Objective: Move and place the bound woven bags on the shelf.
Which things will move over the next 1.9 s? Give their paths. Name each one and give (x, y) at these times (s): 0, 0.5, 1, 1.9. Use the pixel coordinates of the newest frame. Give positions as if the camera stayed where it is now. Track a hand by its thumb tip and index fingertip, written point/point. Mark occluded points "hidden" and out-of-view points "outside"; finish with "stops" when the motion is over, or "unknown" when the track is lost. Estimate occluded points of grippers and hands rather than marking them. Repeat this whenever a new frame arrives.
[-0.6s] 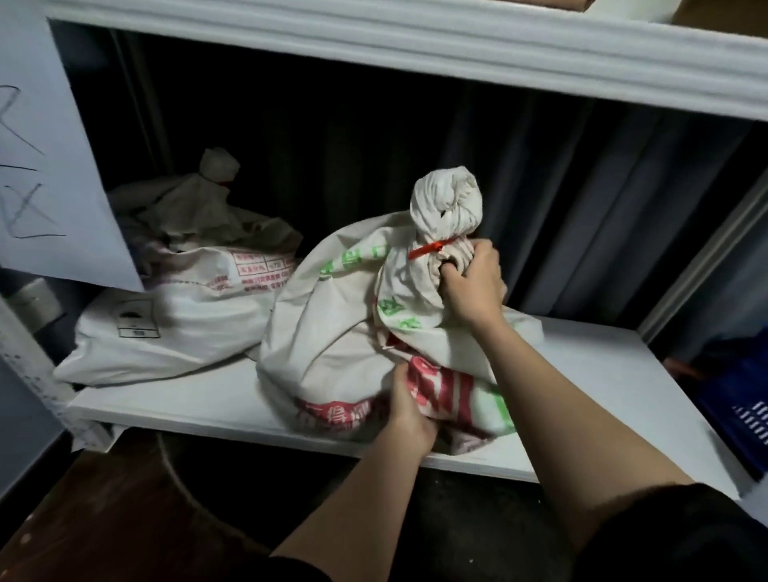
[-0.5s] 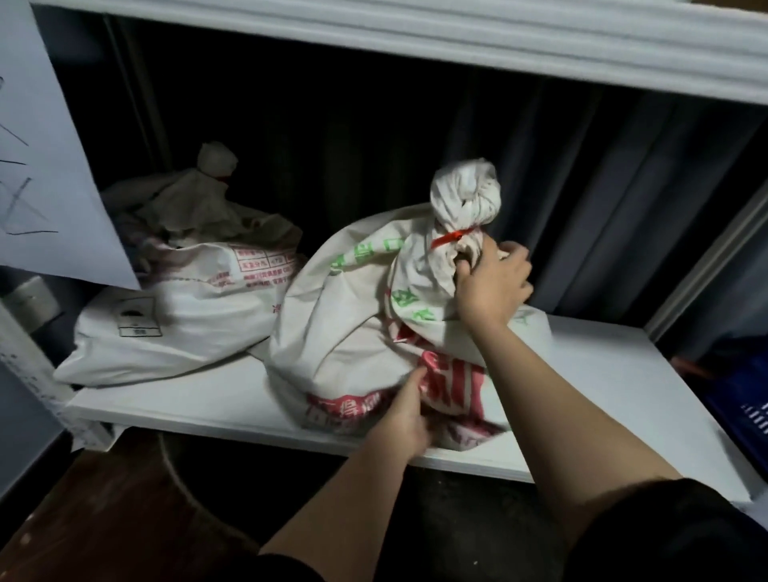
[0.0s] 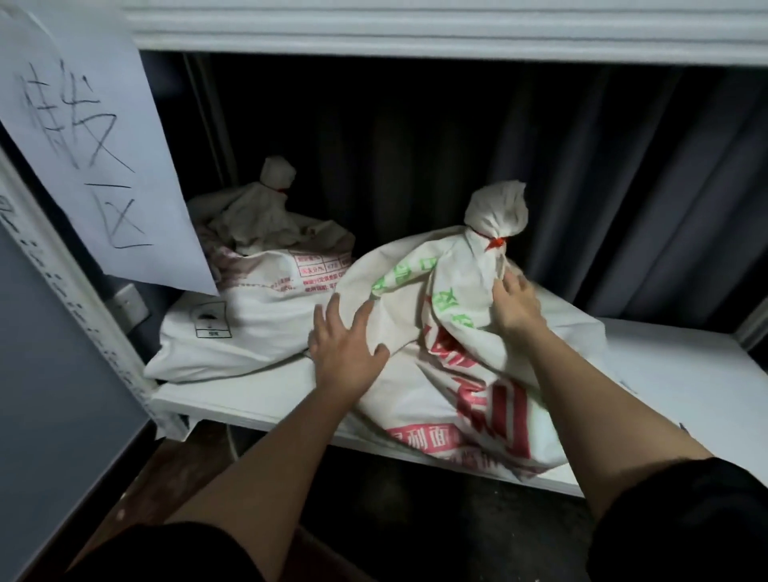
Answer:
left hand: (380, 344)/(366, 301) (390, 356)/(369, 316) (401, 350)/(375, 322) (373, 358)/(354, 342)
right hand: (490, 275)/(499, 257) (496, 372)/(541, 347) (502, 331)/(527, 323) (508, 337)/(526, 328)

